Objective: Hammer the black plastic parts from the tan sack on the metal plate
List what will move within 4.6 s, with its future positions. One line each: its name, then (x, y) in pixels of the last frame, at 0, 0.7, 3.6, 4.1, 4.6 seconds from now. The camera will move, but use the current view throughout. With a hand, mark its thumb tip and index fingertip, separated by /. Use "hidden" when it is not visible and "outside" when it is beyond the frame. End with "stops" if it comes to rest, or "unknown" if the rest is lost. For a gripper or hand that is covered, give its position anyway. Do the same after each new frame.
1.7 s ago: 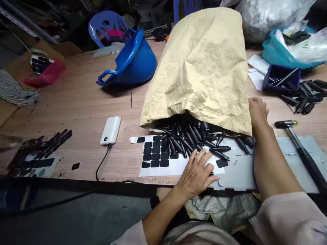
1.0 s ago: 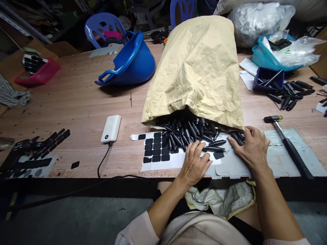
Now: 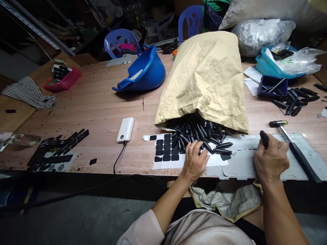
open tan sack with white lining: (226, 200) (226, 200) (206, 202) (217, 202) (229, 202)
handful of black plastic parts: (265, 140) (200, 129) hidden hidden hidden
right hand: (261, 139)/(265, 134) (198, 134)/(189, 121) (181, 187)/(181, 184) unknown

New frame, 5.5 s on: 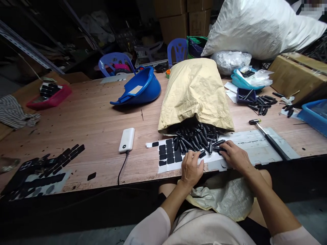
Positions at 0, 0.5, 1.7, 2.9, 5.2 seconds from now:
hammer with black grip: (269, 138) (269, 138) (243, 173) (226, 171) (251, 148)
right hand: (221, 150)/(218, 147) (221, 150)/(219, 148) (241, 166)/(234, 163) (220, 171)/(216, 159) (246, 142)/(247, 139)

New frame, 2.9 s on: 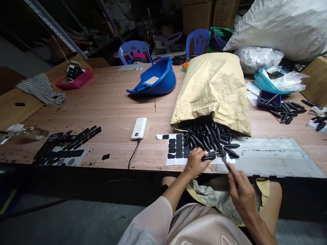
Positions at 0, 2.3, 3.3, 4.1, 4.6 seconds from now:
hammer with black grip: (232, 176) (266, 157) (266, 157) (223, 178) (224, 177)
black plastic part: hidden hidden (219, 152) (204, 159) (204, 159)
right hand: (229, 175)/(227, 162) (261, 150)/(262, 146) (259, 150)/(261, 147) (220, 176)/(216, 164) (221, 176)/(216, 163)

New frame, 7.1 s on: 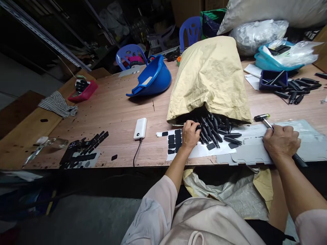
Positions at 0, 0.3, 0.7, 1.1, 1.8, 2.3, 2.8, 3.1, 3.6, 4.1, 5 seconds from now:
hammer with black grip: (278, 138) (279, 138) (282, 137) (226, 169) (225, 168) (270, 142) (276, 138) (276, 140) (275, 139) (274, 140) (265, 164)
black plastic part: (197, 127) (210, 144) (208, 153) (208, 152) (208, 151) (210, 152) (210, 155) (221, 184) hidden hidden hidden
black plastic part: (232, 141) (232, 141) (232, 141) (232, 141) (232, 141) (232, 141) (232, 141) (232, 141) (232, 141) (235, 141) (210, 154)
left hand: (198, 129)/(200, 124) (209, 144)/(210, 140) (210, 157)/(208, 147) (210, 154)/(209, 150) (210, 154)/(209, 150) (210, 155)/(208, 150) (212, 161)/(210, 157) (221, 188)/(218, 185) (237, 175)/(234, 174) (231, 142)/(231, 142) (210, 157)/(208, 152)
right hand: (269, 126)/(273, 128) (270, 127)/(273, 128) (273, 128)/(272, 127) (224, 164)/(219, 156) (222, 168)/(216, 154) (262, 134)/(263, 130) (266, 127)/(270, 127) (266, 129)/(269, 127) (266, 130)/(268, 128) (267, 130)/(267, 128) (261, 148)/(256, 142)

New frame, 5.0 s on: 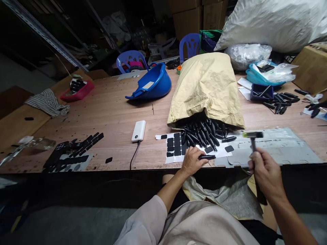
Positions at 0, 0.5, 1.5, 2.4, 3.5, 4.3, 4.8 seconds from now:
hammer with black grip: (257, 165) (223, 175) (264, 156) (264, 156) (263, 156) (224, 174) (224, 175)
black plastic part: (229, 140) (229, 140) (229, 140) (229, 140) (225, 151) (205, 153) (205, 154)
left hand: (207, 160)/(205, 156) (208, 159)/(206, 155) (207, 158)/(206, 156) (219, 199)/(222, 192) (220, 154)/(222, 151) (209, 157)/(207, 153) (209, 156)/(208, 153)
right hand: (253, 151)/(248, 146) (219, 171)/(213, 159) (257, 147)/(258, 143) (255, 147)/(258, 144) (256, 145)/(258, 146) (217, 167)/(213, 154) (220, 168)/(214, 155)

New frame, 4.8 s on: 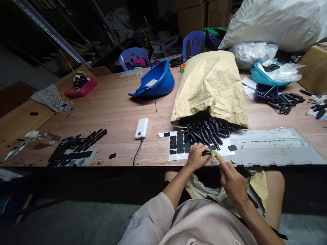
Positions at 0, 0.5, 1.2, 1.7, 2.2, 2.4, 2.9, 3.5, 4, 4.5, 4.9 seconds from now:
hammer with black grip: (227, 174) (263, 159) (261, 154) (260, 155) (261, 155) (260, 154) (262, 155) (242, 172) (227, 176) (234, 176) (229, 176)
black plastic part: hidden hidden hidden hidden (194, 137) (195, 145) (209, 156) stops
left hand: (211, 155)/(210, 152) (211, 156)/(210, 152) (218, 189)/(216, 186) (201, 146)/(203, 148) (194, 139)/(193, 138) (197, 145)/(197, 144) (210, 159)/(210, 154) stops
right hand: (223, 166)/(217, 154) (253, 145)/(253, 139) (249, 141)/(251, 137) (249, 141)/(251, 137) (249, 141)/(251, 137) (248, 141)/(251, 138) (249, 141)/(251, 137) (231, 160)/(230, 150) (218, 164)/(215, 152) (224, 164)/(222, 158) (221, 165)/(218, 157)

